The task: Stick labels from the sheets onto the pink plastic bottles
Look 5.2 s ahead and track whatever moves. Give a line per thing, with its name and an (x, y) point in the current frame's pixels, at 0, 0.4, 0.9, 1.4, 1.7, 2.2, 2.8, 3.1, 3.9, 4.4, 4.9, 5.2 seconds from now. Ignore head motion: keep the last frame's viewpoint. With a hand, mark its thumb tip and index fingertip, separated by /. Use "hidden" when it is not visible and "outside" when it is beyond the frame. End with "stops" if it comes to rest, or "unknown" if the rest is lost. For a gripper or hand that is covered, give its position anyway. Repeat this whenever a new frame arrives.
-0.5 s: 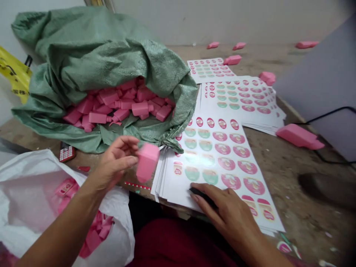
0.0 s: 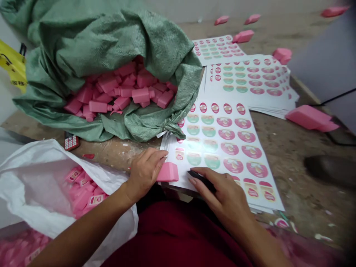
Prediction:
black craft knife: (201, 179) (189, 185) (199, 153) (199, 151) (198, 151) (190, 187) (198, 153) (197, 153) (226, 156) (219, 163) (215, 160) (214, 160)
pink plastic bottle: (166, 172) (165, 178) (170, 146) (172, 136) (172, 137) (170, 137) (171, 138) (171, 138) (179, 150) (191, 167) stops
pink and cream label sticker: (180, 154) (180, 154) (180, 154) (180, 154) (180, 154) (180, 154) (180, 154) (180, 154) (208, 155) (199, 168) (197, 165) (196, 165)
left hand: (162, 158)/(166, 153) (170, 189)/(172, 166) (180, 142)/(177, 135) (181, 136)/(179, 128) (181, 136)/(179, 129) (178, 135)/(178, 129) (181, 136)/(180, 130) (181, 136)/(180, 130) (188, 147)/(178, 132) (179, 142)/(187, 145) (182, 143)/(186, 144) (188, 146)/(186, 146)
right hand: (192, 179)/(191, 176) (182, 182)/(178, 178) (192, 150)/(191, 150) (194, 148)/(193, 150) (193, 148)/(192, 150) (183, 176)/(174, 167) (192, 150)/(193, 151) (189, 151)/(190, 153) (206, 155)/(214, 151) (202, 160)/(212, 154) (200, 157)/(208, 151) (199, 157)/(207, 152)

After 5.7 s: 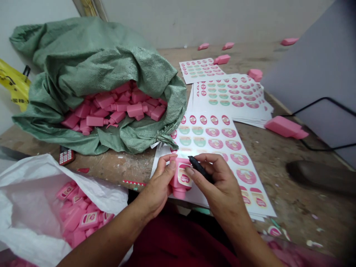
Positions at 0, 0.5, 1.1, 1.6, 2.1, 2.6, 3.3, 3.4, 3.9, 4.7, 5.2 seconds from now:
black craft knife: (200, 169) (198, 171) (205, 163) (246, 174) (289, 185) (259, 193) (228, 192) stops
pink plastic bottle: (181, 177) (180, 177) (174, 186) hidden hidden hidden hidden hidden hidden hidden hidden
pink plastic bottle: hidden hidden hidden hidden hidden (145, 147) (193, 172) (194, 172) (191, 170) (192, 171) (194, 172)
pink and cream label sticker: (184, 175) (184, 175) (176, 182) hidden hidden hidden hidden hidden hidden hidden hidden
left hand: (176, 159)/(177, 158) (187, 169)/(177, 157) (191, 194)/(175, 168) (64, 169)/(68, 163) (108, 126)/(90, 122) (145, 139)/(152, 134) (209, 171)/(193, 160) (209, 171)/(194, 160) (204, 167)/(192, 158) (204, 169)/(192, 158) (207, 169)/(194, 159)

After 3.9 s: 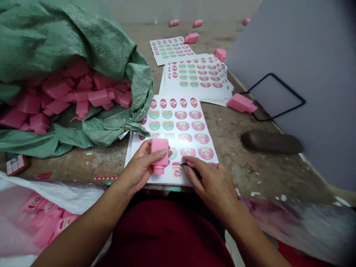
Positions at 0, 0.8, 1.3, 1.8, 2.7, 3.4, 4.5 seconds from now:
black craft knife: (192, 168) (193, 169) (193, 169) (192, 172) (189, 165) (208, 170) (193, 158)
pink plastic bottle: (159, 155) (160, 156) (161, 156) (161, 156) (161, 156) (160, 156) (171, 166)
pink and cream label sticker: (177, 170) (177, 170) (177, 170) (177, 170) (176, 171) (184, 187) (176, 171)
left hand: (169, 150)/(161, 142) (169, 151)/(161, 143) (171, 152)/(163, 144) (171, 152)/(162, 144) (170, 152)/(162, 144) (170, 151)/(161, 143) (160, 142)/(169, 145)
right hand: (187, 166)/(183, 160) (186, 166)/(187, 167) (185, 166)/(186, 168) (185, 170)/(181, 167) (182, 166)/(183, 165) (185, 173)/(189, 176) (179, 157)/(186, 153)

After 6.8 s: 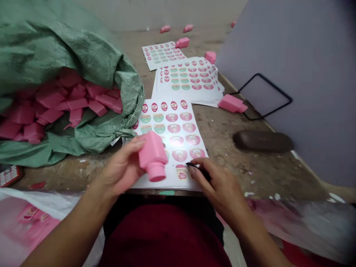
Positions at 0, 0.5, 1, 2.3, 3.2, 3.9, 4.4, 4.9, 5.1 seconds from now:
black craft knife: (199, 170) (194, 172) (192, 171) (187, 163) (193, 160) (194, 163) (200, 169) (206, 174) (207, 173)
pink plastic bottle: (152, 156) (157, 157) (159, 157) (165, 168) (164, 168) (97, 208) hidden hidden hidden
pink plastic bottle: hidden hidden hidden hidden hidden hidden hidden (89, 99) (141, 138)
pink and cream label sticker: (181, 172) (181, 172) (181, 172) (172, 168) (165, 168) (93, 214) hidden hidden hidden
left hand: (148, 141)/(150, 136) (168, 154)/(163, 148) (168, 152)/(162, 146) (153, 146)/(169, 150) (171, 162)/(166, 151) (94, 229)/(107, 182) (99, 109)/(98, 107) (99, 107)/(99, 95) (139, 133)/(149, 129)
right hand: (193, 169)/(190, 168) (188, 169)/(188, 170) (187, 168)/(186, 170) (172, 163)/(183, 145) (182, 160)/(181, 150) (178, 159)/(183, 155) unknown

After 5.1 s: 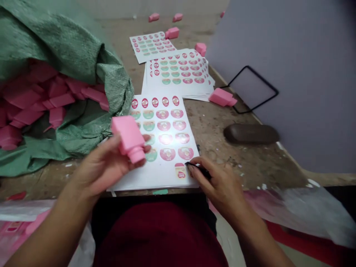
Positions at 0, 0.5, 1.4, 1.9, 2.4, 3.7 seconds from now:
black craft knife: (199, 169) (199, 169) (207, 216) (196, 159) (189, 159) hidden
pink plastic bottle: (128, 138) (165, 152) (159, 148) (166, 164) (165, 167) (16, 226)
pink and cream label sticker: (180, 171) (180, 171) (179, 191) (174, 168) (169, 167) hidden
left hand: (126, 133)/(137, 128) (173, 154)/(169, 145) (160, 145)/(167, 144) (158, 148)/(169, 148) (152, 147)/(169, 145) (35, 230)/(46, 202)
right hand: (193, 166)/(190, 166) (193, 165)/(191, 166) (187, 212)/(177, 198) (177, 159)/(182, 143) (173, 158)/(178, 146) unknown

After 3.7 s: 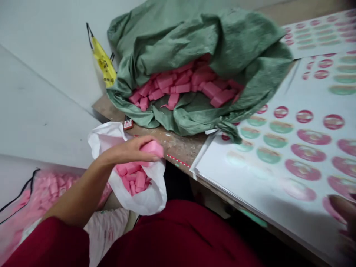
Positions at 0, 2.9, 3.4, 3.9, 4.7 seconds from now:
pink plastic bottle: hidden hidden hidden (170, 92) outside
left hand: (162, 159)/(163, 148) (150, 153)/(149, 147) (180, 100)/(174, 99) (173, 95)/(164, 89) outside

